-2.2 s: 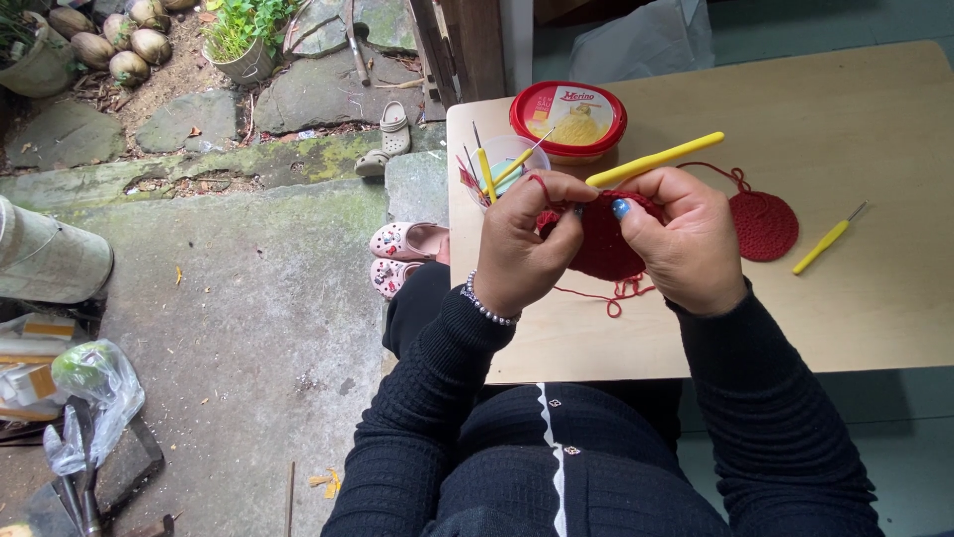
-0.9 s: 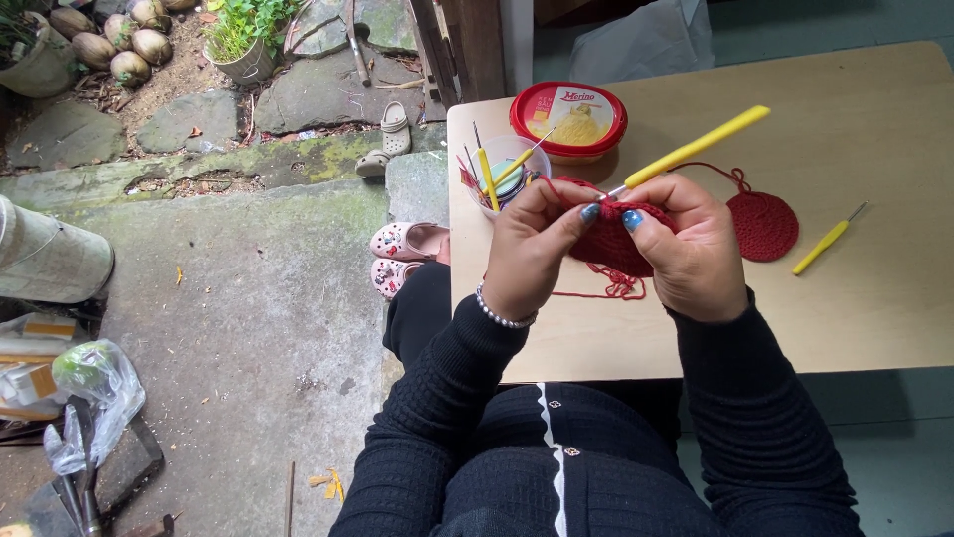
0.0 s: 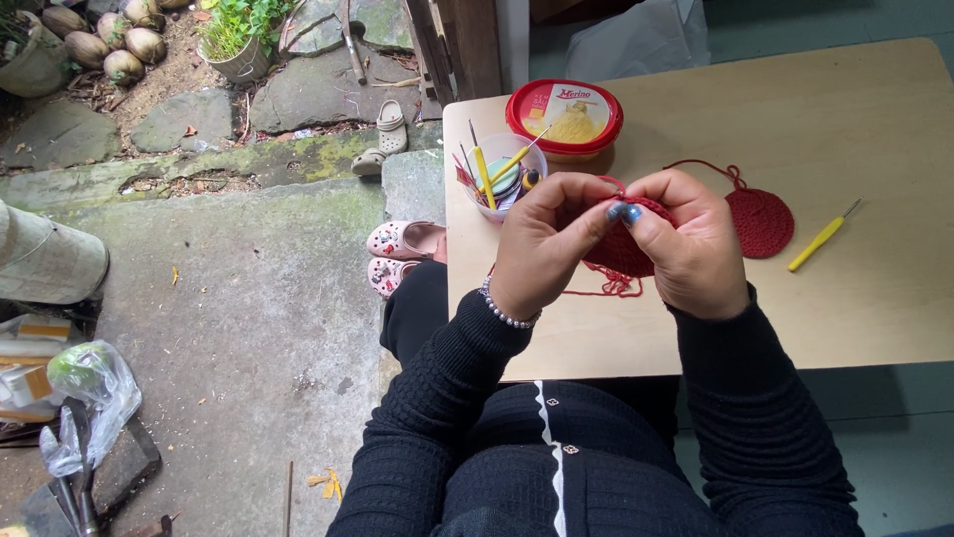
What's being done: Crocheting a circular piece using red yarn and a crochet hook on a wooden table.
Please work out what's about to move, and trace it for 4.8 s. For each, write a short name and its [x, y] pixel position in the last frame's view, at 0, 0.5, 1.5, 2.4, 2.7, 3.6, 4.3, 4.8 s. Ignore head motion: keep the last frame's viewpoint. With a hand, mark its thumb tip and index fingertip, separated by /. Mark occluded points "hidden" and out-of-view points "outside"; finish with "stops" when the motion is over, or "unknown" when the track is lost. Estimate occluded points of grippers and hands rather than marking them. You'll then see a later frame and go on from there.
red crocheted circle: [620, 245] [612, 297] [569, 299] [571, 328] [566, 313] [573, 324] stops
yellow crochet hook: hidden hidden [608, 301] [589, 290] [597, 281] stops
left hand: [619, 209]/[616, 185] [622, 248]/[624, 248] [556, 281]/[548, 271] [577, 355]/[589, 336] [588, 359]/[595, 320] [563, 398]/[563, 327] [561, 388]/[543, 310] [559, 364]/[540, 312]
right hand: [624, 208]/[622, 196] [635, 266]/[617, 249] [617, 291]/[619, 268] [618, 296]/[616, 283] [586, 332]/[590, 288] [586, 382]/[597, 325] [585, 371]/[613, 324] [585, 370]/[601, 325]

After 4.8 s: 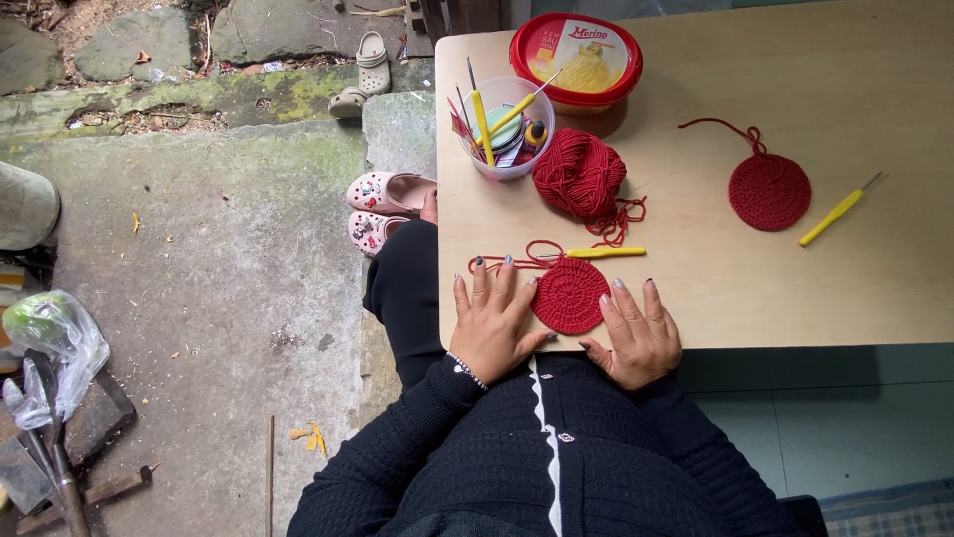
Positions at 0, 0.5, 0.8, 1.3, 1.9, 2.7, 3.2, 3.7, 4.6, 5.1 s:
left hand: [553, 337]/[535, 283] [551, 335]/[531, 288] [551, 334]/[533, 286] [551, 336]/[532, 285] [573, 309]/[568, 275] [566, 318]/[561, 285] [564, 289]/[580, 264] [565, 272]/[573, 270] [572, 263]/[586, 250] [579, 271]/[594, 247]
right hand: [580, 345]/[600, 299] [585, 342]/[603, 305] [585, 342]/[604, 307] [587, 340]/[604, 307] [593, 286]/[582, 274] [591, 292]/[591, 272] [587, 286]/[587, 278] [593, 275]/[590, 272] [596, 285]/[592, 285] [591, 279]/[583, 276]

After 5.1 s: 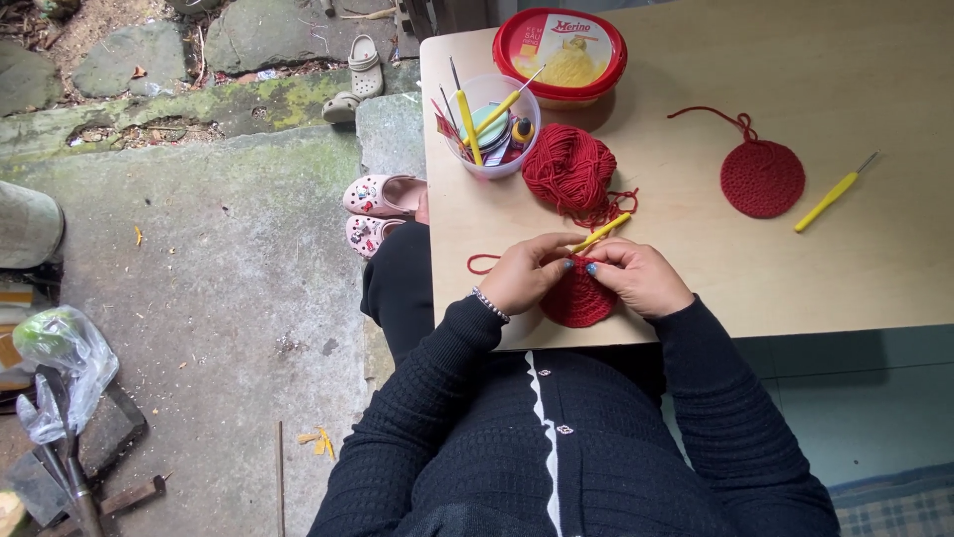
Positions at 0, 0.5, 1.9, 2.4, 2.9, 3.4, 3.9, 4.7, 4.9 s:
left hand: [573, 264]/[587, 240] [564, 261]/[583, 244] [572, 268]/[588, 232] [564, 268]/[574, 223] [560, 265]/[568, 224] [558, 267]/[572, 234] [576, 269]/[590, 254] stops

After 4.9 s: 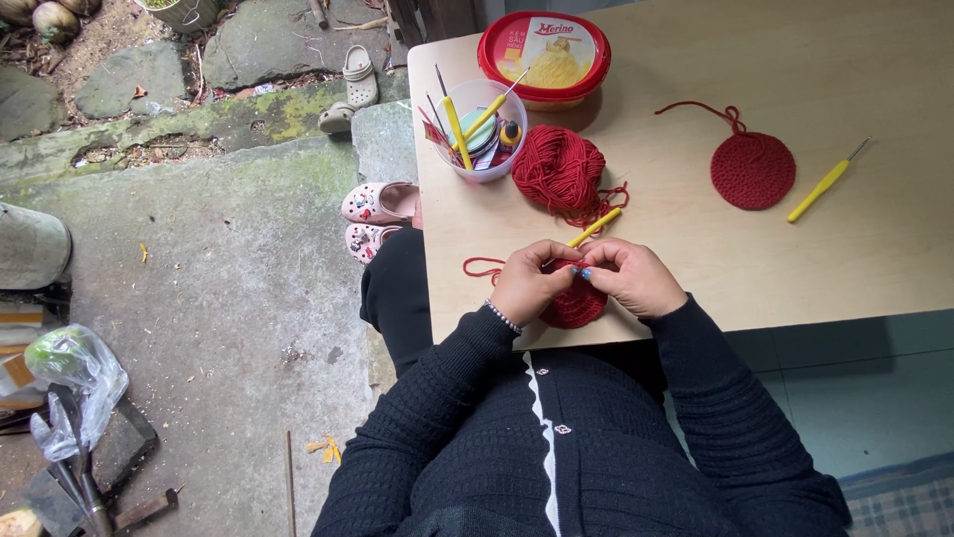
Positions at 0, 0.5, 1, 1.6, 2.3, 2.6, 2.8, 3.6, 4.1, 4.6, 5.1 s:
yellow crochet hook: [593, 228] [591, 230] [586, 230] [584, 229] [579, 227] [579, 225] [576, 224] [574, 223] [571, 224] [573, 225] [580, 220]
left hand: [577, 272]/[582, 255] [572, 275]/[580, 258] [572, 271]/[578, 252] [570, 271]/[574, 252] [574, 275]/[576, 256] [576, 272]/[578, 254] [567, 265]/[569, 250] [565, 264]/[565, 251] [568, 262]/[569, 250] [541, 233]/[571, 244] [556, 277]/[573, 236]

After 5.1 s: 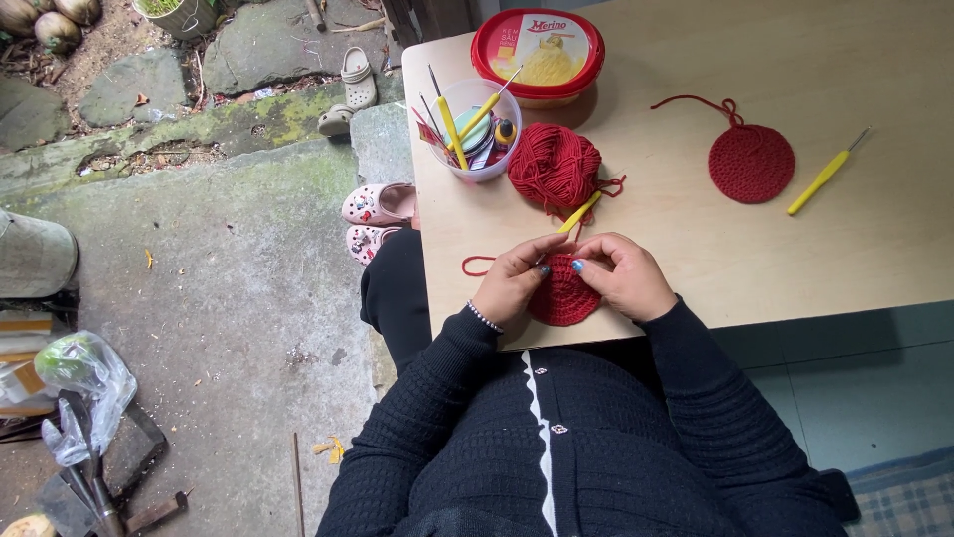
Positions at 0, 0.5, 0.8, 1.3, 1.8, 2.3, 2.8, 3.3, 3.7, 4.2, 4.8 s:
red crocheted circle: [563, 291] [562, 294] [563, 295] [565, 299] [568, 299] [568, 300] [571, 298] stops
left hand: [553, 275]/[570, 233] [552, 263]/[546, 227] stops

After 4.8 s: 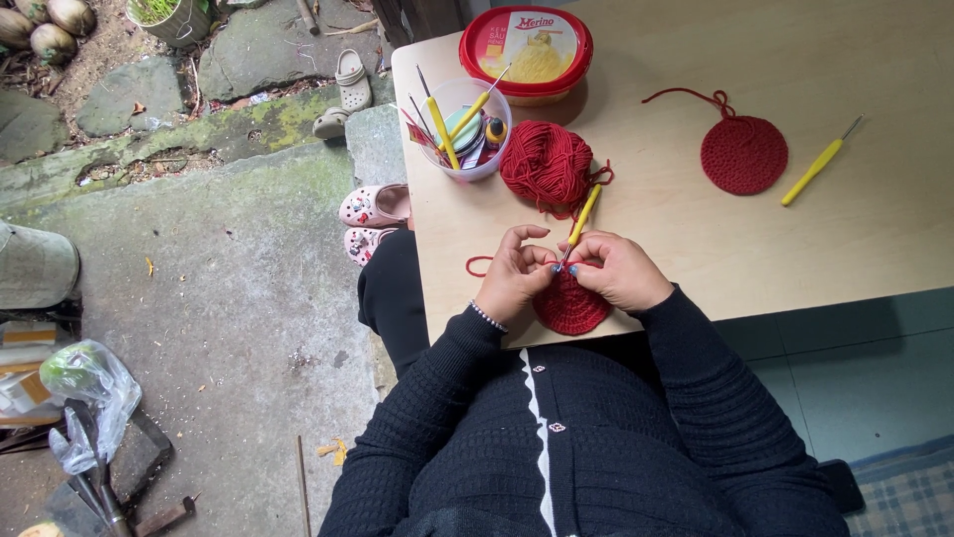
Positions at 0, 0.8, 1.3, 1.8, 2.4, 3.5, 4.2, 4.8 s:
right hand: [568, 275]/[563, 268] [581, 271]/[574, 266] [578, 272]/[572, 267] [583, 272]/[575, 268] [584, 270]/[575, 268] [589, 280]/[585, 283] [573, 278]/[571, 270] [581, 277]/[576, 274]

